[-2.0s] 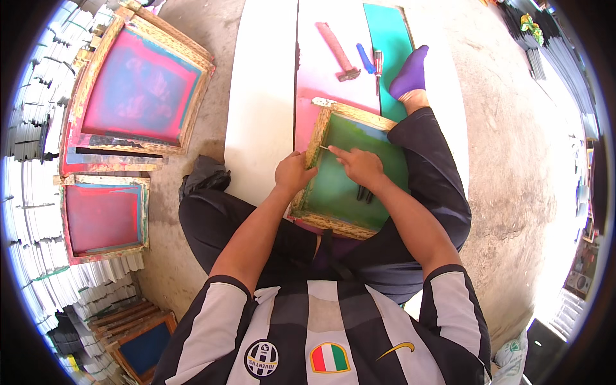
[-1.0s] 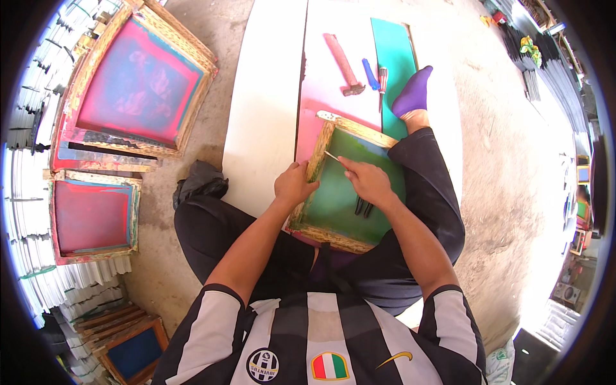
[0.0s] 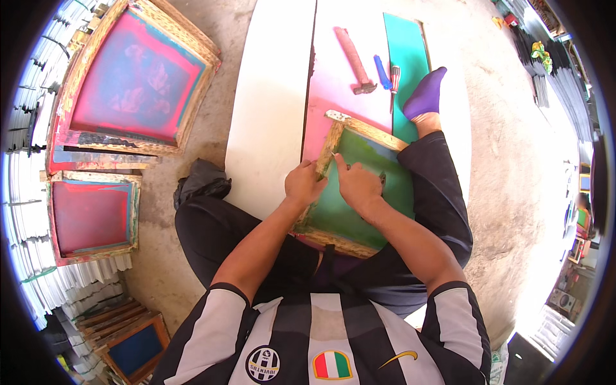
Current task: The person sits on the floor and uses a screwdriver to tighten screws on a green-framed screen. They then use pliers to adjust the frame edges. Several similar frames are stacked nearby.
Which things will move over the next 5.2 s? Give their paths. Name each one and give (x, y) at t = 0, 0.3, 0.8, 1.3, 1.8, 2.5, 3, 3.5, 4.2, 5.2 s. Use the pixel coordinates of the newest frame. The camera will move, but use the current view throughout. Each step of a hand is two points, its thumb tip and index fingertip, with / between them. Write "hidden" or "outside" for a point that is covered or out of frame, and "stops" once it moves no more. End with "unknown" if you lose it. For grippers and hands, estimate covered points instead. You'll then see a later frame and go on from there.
right hand: (345, 175)/(341, 159) (346, 171)/(339, 155) (345, 165)/(339, 150) (343, 158)/(348, 160) (340, 154)/(342, 163) (350, 165)/(344, 154) (350, 167)/(343, 155) (346, 168)/(343, 158) (346, 161)/(341, 150) (353, 161)/(345, 148)

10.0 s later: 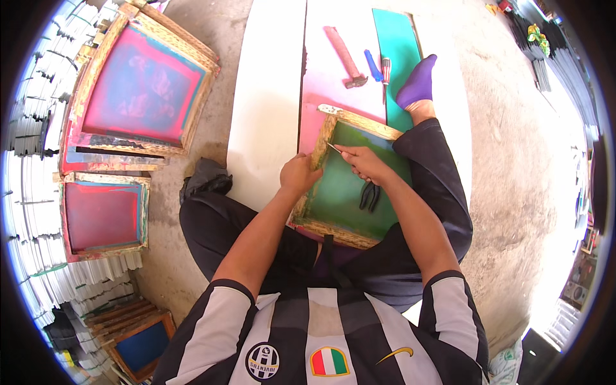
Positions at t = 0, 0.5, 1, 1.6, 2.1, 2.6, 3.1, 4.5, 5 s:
right hand: (346, 153)/(339, 143) (352, 160)/(344, 147) (349, 164)/(342, 151) (353, 163)/(343, 152) (355, 161)/(346, 150) (355, 162)/(346, 149) (355, 163)/(345, 150) stops

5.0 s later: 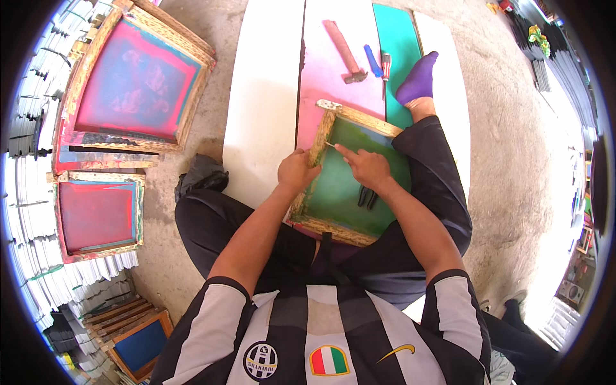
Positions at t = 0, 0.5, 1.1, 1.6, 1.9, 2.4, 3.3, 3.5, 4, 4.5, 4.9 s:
thin metal-shaft screwdriver: (336, 147) (342, 150) (345, 152) (338, 150) (335, 154) (328, 135) (323, 141) stops
wooden frame with green screen: (353, 175) (355, 175) (357, 176) (371, 174) (367, 178) (361, 179) stops
left hand: (322, 167)/(309, 162) (323, 167)/(309, 162) (327, 176)/(312, 157) (321, 184)/(315, 168) (308, 180)/(303, 166) (307, 185)/(296, 167) (310, 179)/(299, 164) stops
right hand: (348, 161)/(339, 147) (347, 154)/(340, 144) (347, 154)/(344, 148) (339, 161)/(344, 148) (333, 164)/(339, 150) (333, 148)/(331, 133) (337, 161)/(328, 143) (334, 160)/(326, 141) (339, 157)/(328, 141) (342, 155)/(333, 143) (336, 152)/(331, 140)

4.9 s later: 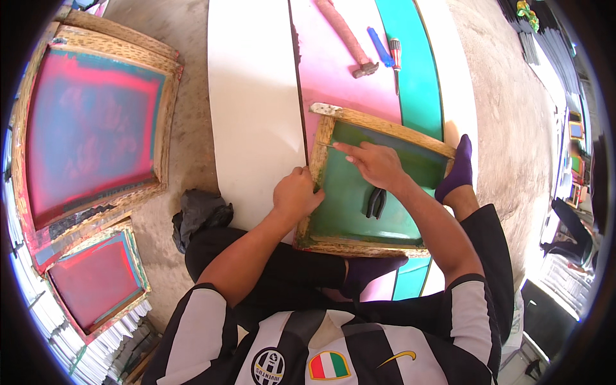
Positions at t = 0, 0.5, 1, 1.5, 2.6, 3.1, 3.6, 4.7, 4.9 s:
thin metal-shaft screwdriver: (335, 145) (344, 145) (343, 145) (341, 145) (345, 147) (344, 142) (351, 145) (348, 143) (344, 142)
right hand: (350, 160)/(341, 145) (355, 158)/(345, 141) (355, 159)/(345, 143) (351, 161)/(340, 142) (347, 151)/(358, 151) (343, 146)/(357, 151) (357, 155)/(352, 143) (355, 153)/(345, 140) (355, 153)/(347, 141)

